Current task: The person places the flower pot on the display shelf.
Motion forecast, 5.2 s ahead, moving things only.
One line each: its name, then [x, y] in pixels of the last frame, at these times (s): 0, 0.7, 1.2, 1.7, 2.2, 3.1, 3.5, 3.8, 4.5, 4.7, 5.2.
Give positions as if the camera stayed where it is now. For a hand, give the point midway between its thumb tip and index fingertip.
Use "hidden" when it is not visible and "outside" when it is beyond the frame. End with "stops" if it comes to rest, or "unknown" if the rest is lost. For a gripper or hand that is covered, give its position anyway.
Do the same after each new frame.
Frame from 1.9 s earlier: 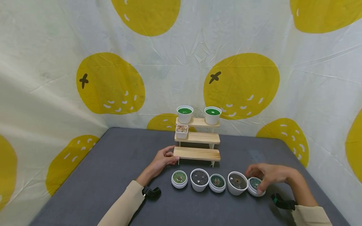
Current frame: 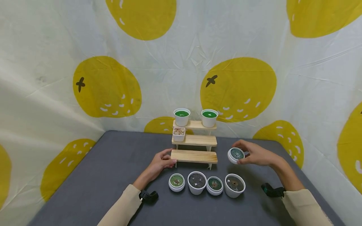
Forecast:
small round white pot with blue-green top: [236, 155] [218, 142] [208, 136] [201, 134] [197, 135] stops
right hand: [238, 155] [220, 141] [210, 135] [203, 133] [200, 134] [199, 134] [199, 134] [198, 134] [200, 133] [207, 137] [231, 166]

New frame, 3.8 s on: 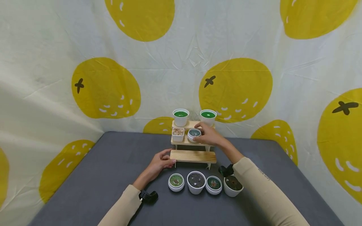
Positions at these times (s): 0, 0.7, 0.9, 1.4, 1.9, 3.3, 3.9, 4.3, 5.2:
tall white pot with brown soil: [233, 185] [233, 185] [233, 185] [233, 185] [233, 185] [232, 181] [229, 170] [226, 162] [216, 136]
right hand: [197, 134] [199, 133] [205, 136] [230, 165] [235, 182] [235, 182] [231, 169] [228, 162] [218, 135]

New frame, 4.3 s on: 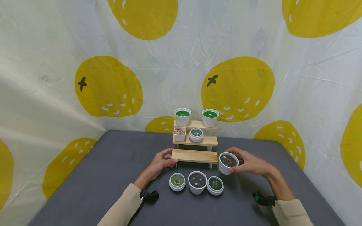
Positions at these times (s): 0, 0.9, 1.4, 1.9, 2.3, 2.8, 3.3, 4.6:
tall white pot with brown soil: [228, 163] [218, 135] [214, 136] stops
right hand: [230, 162] [220, 135] [218, 134] [218, 134] [218, 134] [220, 134] [231, 147] [218, 187]

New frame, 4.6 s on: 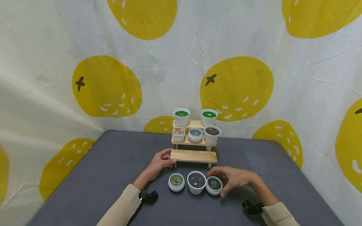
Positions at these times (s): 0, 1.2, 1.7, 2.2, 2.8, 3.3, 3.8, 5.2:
small round white pot with dark green top: [214, 185] [215, 182] [214, 174] [209, 159] [194, 151] [186, 151] [183, 152] [180, 150]
right hand: [218, 187] [216, 183] [214, 174] [208, 159] [194, 152] [186, 151] stops

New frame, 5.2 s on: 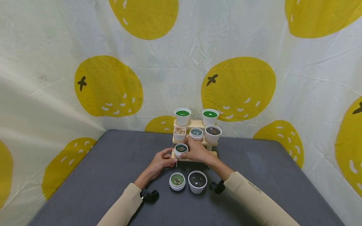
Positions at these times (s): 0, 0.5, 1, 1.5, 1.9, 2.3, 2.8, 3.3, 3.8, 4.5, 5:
right hand: [185, 151] [186, 151] [185, 151] [186, 151] [186, 152] [191, 153] [198, 164] [198, 178] [198, 181] [199, 185] [199, 185]

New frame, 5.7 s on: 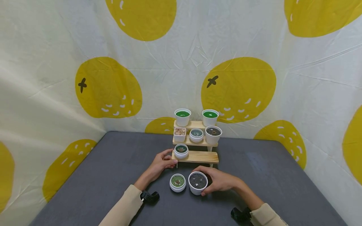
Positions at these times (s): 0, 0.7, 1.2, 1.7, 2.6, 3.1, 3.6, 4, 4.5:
tall white pot with dark gray soil: [198, 183] [197, 178] [198, 165] [202, 153] [202, 154] [201, 152] stops
right hand: [199, 185] [198, 180] [200, 167] [204, 154] stops

